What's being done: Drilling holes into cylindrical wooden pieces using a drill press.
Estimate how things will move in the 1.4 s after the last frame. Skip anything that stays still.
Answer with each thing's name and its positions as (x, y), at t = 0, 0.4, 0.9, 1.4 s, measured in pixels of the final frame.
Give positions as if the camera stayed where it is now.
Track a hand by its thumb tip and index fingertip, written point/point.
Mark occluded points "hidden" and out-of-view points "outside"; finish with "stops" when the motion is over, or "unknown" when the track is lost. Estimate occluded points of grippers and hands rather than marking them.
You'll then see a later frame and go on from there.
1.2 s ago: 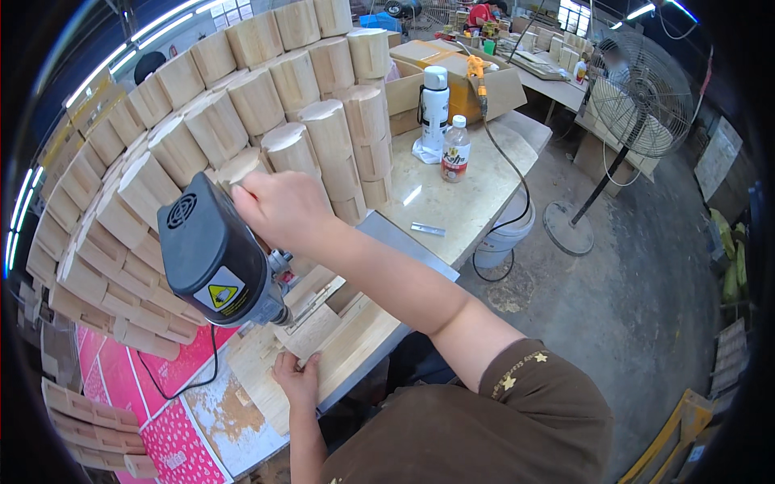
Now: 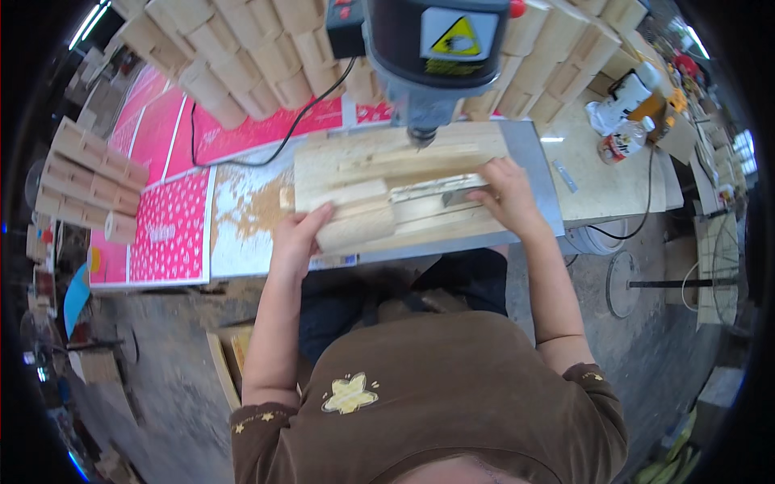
cylindrical wooden piece: (356, 215) (403, 199) (398, 173) (394, 176)
long narrow drilling template: (438, 191) (434, 189) (425, 161) (432, 163)
left hand: (324, 204)/(326, 224) (375, 192)/(373, 209) (387, 212)/(365, 176) (377, 216)/(361, 183)
right hand: (472, 194)/(481, 178) (462, 198)/(468, 178) (455, 171)/(456, 145) outside

